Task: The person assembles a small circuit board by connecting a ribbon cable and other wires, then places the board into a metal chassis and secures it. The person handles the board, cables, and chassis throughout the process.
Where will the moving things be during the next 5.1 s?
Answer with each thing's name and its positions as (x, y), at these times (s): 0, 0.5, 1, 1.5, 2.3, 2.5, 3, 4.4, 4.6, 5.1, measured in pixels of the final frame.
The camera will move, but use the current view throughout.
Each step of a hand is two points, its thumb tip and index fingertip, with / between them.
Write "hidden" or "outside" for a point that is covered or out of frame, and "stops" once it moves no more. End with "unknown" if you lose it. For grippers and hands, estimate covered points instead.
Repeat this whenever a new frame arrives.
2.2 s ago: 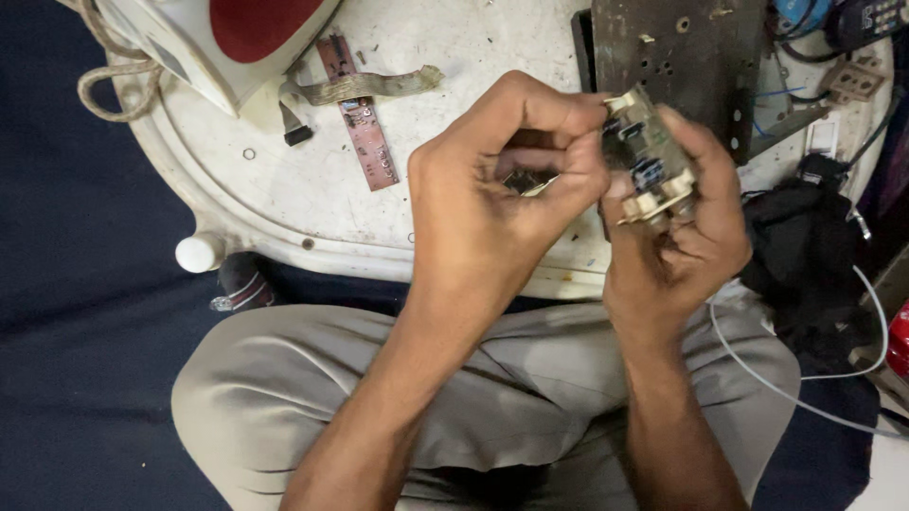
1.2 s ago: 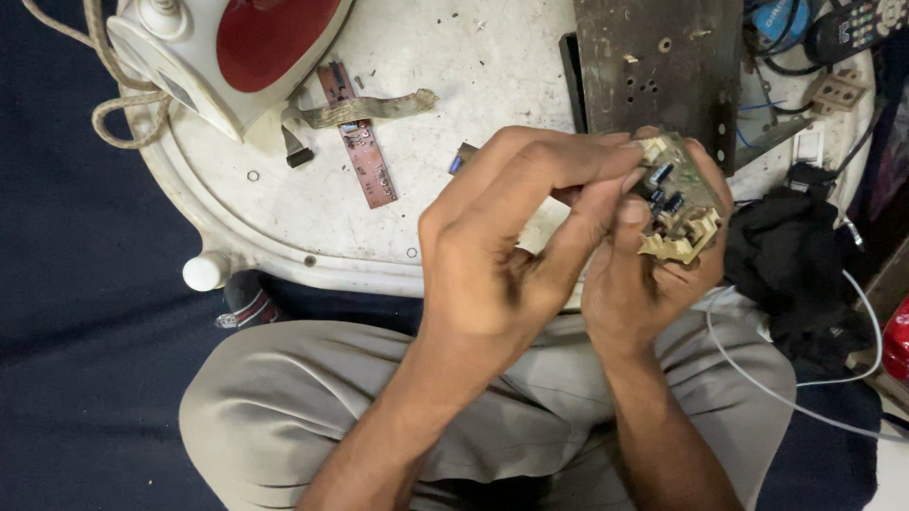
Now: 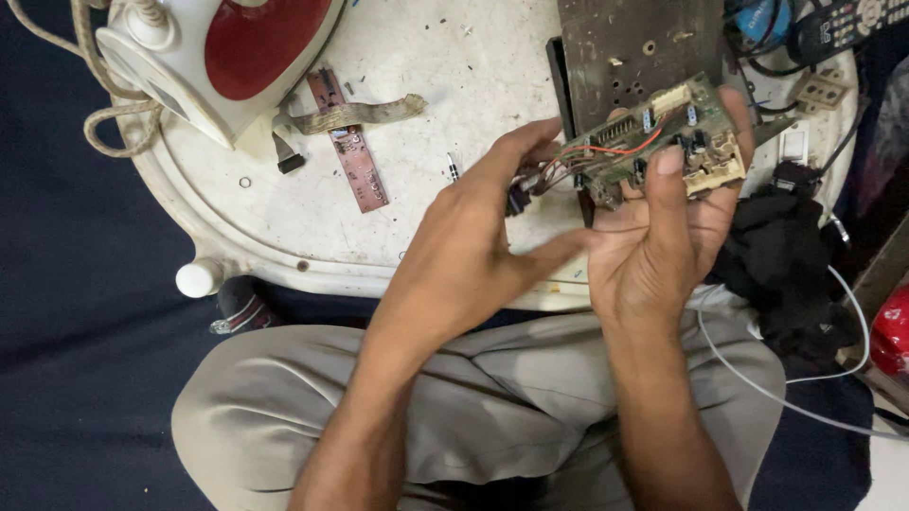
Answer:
green circuit board with connectors: (656, 145) (681, 133) (644, 123) (628, 121) (557, 92) (557, 98) (576, 90) (571, 86) (576, 88) (573, 108)
brown power supply board: (517, 199) (520, 250) (517, 246) (523, 240) (559, 242) (562, 239) (577, 241) (559, 264) (556, 264) (568, 288)
left hand: (580, 239)/(553, 131) (560, 193)/(569, 139) (517, 148)/(539, 122) (507, 142)/(533, 109) (541, 156)/(546, 132) (549, 158)/(542, 148) (607, 285)/(593, 210) (551, 166)/(540, 113) (560, 165)/(535, 100) (575, 174)/(560, 140)
right hand: (668, 159)/(724, 106) (681, 141)/(749, 100) (737, 141)/(705, 78) (690, 128)/(683, 77) (629, 138)/(557, 119) (626, 137)/(551, 140) (647, 134)/(562, 109) (627, 154)/(640, 83) (612, 167)/(645, 92) (637, 175)/(653, 100)

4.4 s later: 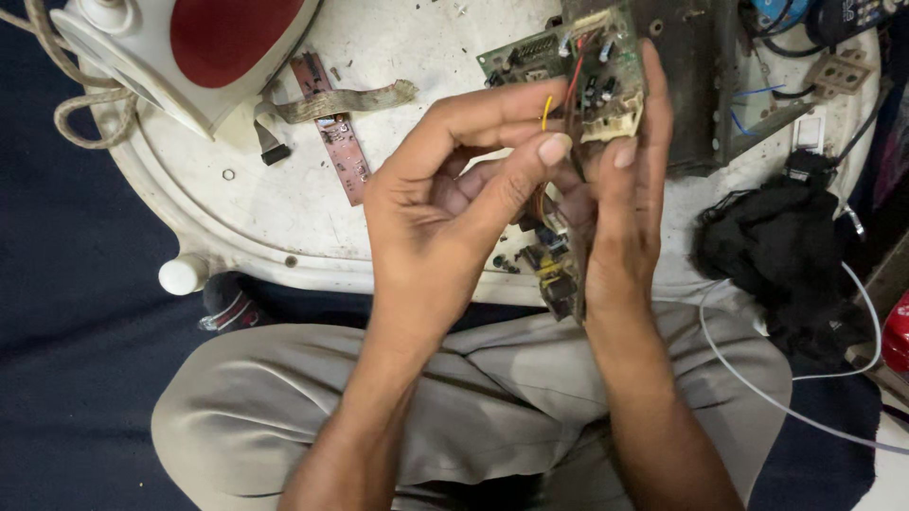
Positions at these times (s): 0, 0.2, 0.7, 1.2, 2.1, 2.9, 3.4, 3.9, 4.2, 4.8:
green circuit board with connectors: (571, 71) (576, 74) (573, 96) (572, 103) (557, 102) (567, 117) (547, 99) (558, 97) (555, 99) (540, 114)
brown power supply board: (557, 263) (553, 264) (567, 288) (570, 291) (560, 277) (542, 266) (542, 270) (570, 262) (569, 261) (554, 260)
grey ribbon cable: (332, 102) (332, 102) (332, 102) (332, 102) (332, 102) (332, 102) (332, 102) (332, 102) (332, 102) (323, 84)
left hand: (547, 160)/(536, 101) (557, 158)/(530, 88) (573, 168)/(555, 132) (581, 170)/(558, 154) (569, 171)/(559, 146) (539, 140)/(529, 116) (468, 103)/(489, 87) (420, 135)/(412, 108) (474, 186)/(440, 176) (399, 128)/(373, 80)
right hand: (630, 146)/(646, 68) (613, 161)/(652, 78) (641, 169)/(661, 87) (645, 166)/(662, 82) (629, 180)/(636, 90) (607, 170)/(595, 99) (598, 150)/(580, 85) (631, 136)/(592, 120) (626, 138)/(593, 125) (607, 147)/(575, 138)

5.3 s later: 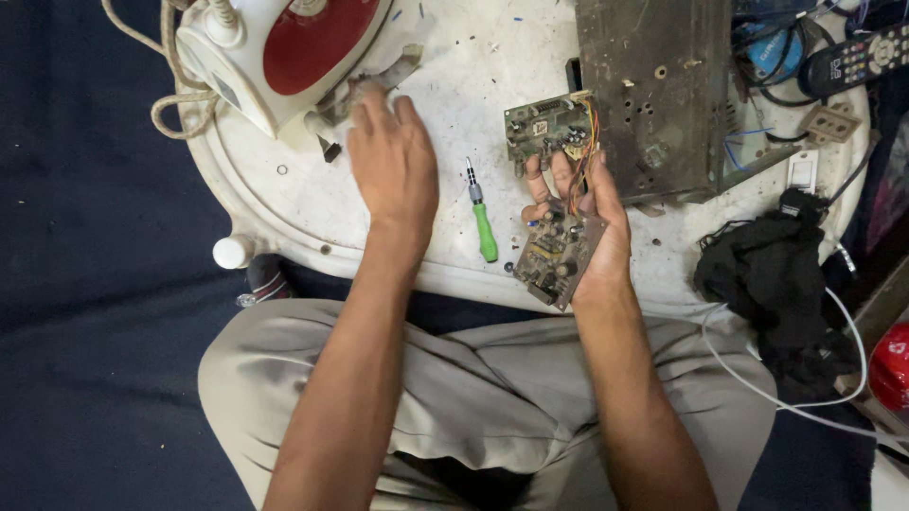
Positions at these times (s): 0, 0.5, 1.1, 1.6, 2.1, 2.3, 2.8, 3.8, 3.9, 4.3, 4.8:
green circuit board with connectors: (548, 128) (539, 126) (550, 120) (562, 143) (570, 147) (575, 149) (607, 148) (613, 143) (607, 144) (586, 148) (591, 145)
brown power supply board: (558, 255) (553, 250) (573, 256) (596, 269) (599, 275) (601, 279) (624, 281) stops
grey ribbon cable: (362, 88) (363, 80) (425, 81) (471, 96) (466, 109) (476, 115) (482, 101) outside outside (473, 80) (495, 54)
left hand: (405, 122)/(399, 108) (344, 153)/(332, 123) (464, 137)/(456, 109) (502, 125)/(517, 83) (517, 139)/(519, 118) (520, 146)/(517, 123) (512, 142)/(529, 115) (534, 197)/(544, 155) (523, 189)/(538, 145) (500, 125)/(468, 88) (497, 115)/(496, 56)
right hand: (605, 158)/(579, 148) (594, 151)/(568, 142) (614, 145)/(582, 127) (637, 148)/(600, 122) (639, 149)/(613, 101) (645, 150)/(616, 103) (695, 155)/(657, 100) (694, 154)/(653, 97) (687, 153)/(649, 97) stops

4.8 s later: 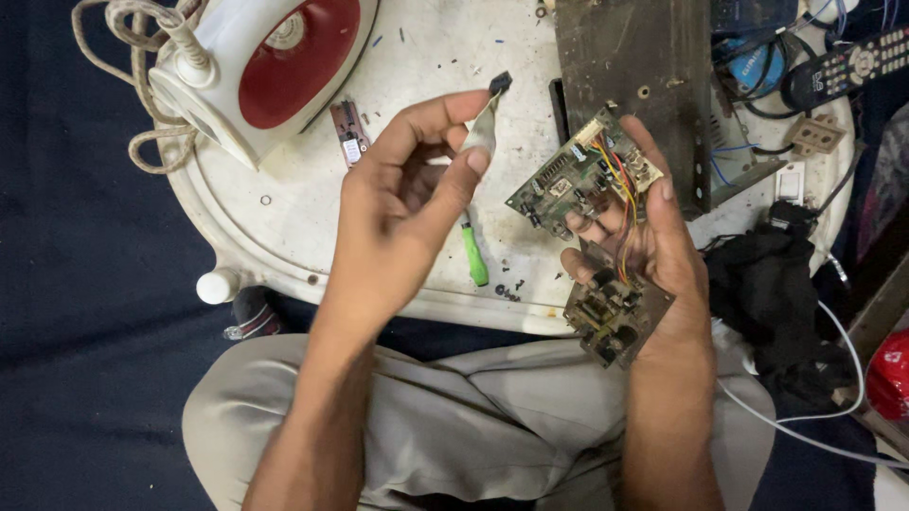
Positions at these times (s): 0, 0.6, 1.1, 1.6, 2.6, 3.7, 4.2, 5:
green circuit board with connectors: (582, 177) (574, 186) (579, 178) (577, 178) (556, 176) (557, 177) (557, 177) (573, 175)
brown power supply board: (616, 314) (613, 317) (616, 315) (612, 314) (591, 313) (590, 310) (592, 306) (600, 310)
grey ribbon cable: (477, 139) (438, 190) (453, 179) (463, 194) (479, 196) (472, 201) (473, 202) (484, 195)
left hand: (487, 159)/(484, 100) (495, 187)/(514, 144) (511, 190)/(490, 168) (520, 192)/(515, 166) (509, 193)/(503, 137) (503, 196)/(499, 160) (508, 195)/(503, 149) (527, 190)/(525, 149)
right hand: (672, 186)/(632, 130) (661, 188)/(623, 130) (659, 185)/(622, 127) (651, 185)/(621, 131) (605, 192)/(589, 139) (610, 187)/(586, 137) (614, 189)/(589, 137) (640, 194)/(608, 140)

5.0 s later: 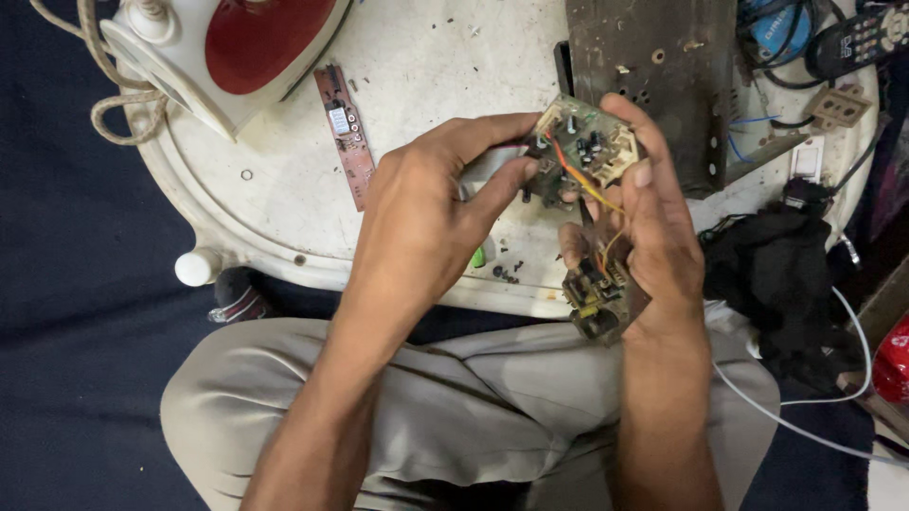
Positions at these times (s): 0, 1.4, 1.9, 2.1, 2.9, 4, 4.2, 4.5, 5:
green circuit board with connectors: (578, 149) (573, 151) (560, 144) (560, 148) (586, 122) (523, 111) stops
brown power supply board: (604, 295) (602, 285) (590, 280) (590, 263) (487, 196) (480, 172) (489, 175) (562, 182) (592, 171)
grey ribbon cable: (480, 170) (469, 149) (439, 158) (449, 136) (479, 49) (429, 74) stops
left hand: (529, 165)/(527, 118) (554, 170)/(479, 70) (587, 215)/(548, 194) (627, 304)/(550, 204) (492, 181)/(496, 150) (458, 138)/(471, 150) (480, 148)/(483, 147) (522, 171)/(546, 157) (481, 165)/(459, 133)
right hand: (653, 170)/(618, 109) (637, 146)/(596, 98) (625, 152)/(591, 108) (631, 152)/(602, 110) (626, 146)/(622, 105) (553, 173)/(549, 139) (571, 174)/(538, 155) (624, 161)/(549, 154) (635, 159)/(597, 142)

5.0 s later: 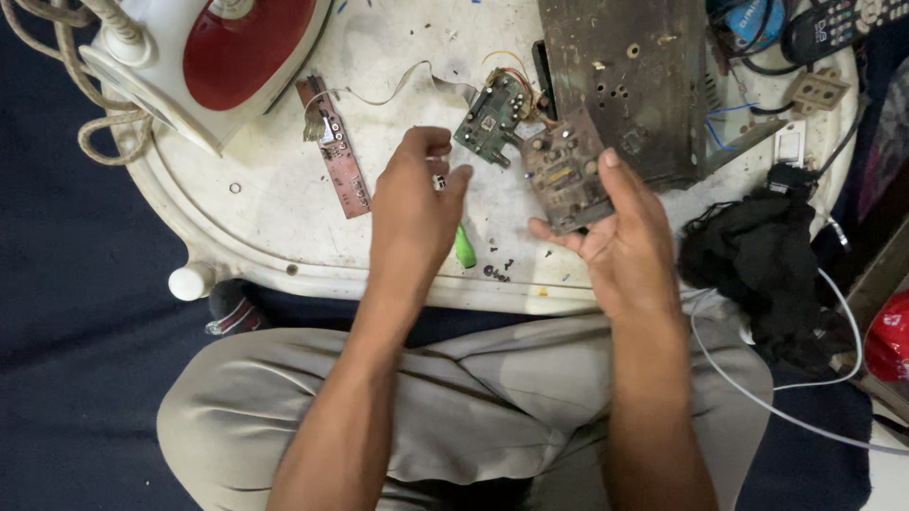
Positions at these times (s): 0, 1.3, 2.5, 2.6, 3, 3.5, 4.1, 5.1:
green circuit board with connectors: (493, 116) (474, 87) (450, 84) (457, 86) (452, 102) (516, 165) (514, 163) (442, 110)
brown power supply board: (571, 172) (552, 172) (570, 173) (579, 165) (555, 161) (672, 160) (682, 148) (541, 165)
grey ribbon cable: (399, 85) (430, 39) (385, 205) (384, 206) (333, 74) (420, 155) (619, 160) (396, 14)
left hand: (464, 171)/(441, 140) (487, 147)/(433, 100) (462, 137)/(438, 114) (466, 136)/(446, 114) (456, 138)/(437, 118) (518, 211)/(503, 164) (500, 198)/(492, 166) (427, 129)/(433, 122)
right hand: (611, 158)/(575, 142) (590, 181)/(588, 150) (606, 170)/(604, 156) (614, 166)/(614, 149) (593, 177)/(594, 155) (701, 155)/(713, 141) (665, 136)/(732, 44) (570, 174)/(566, 155)

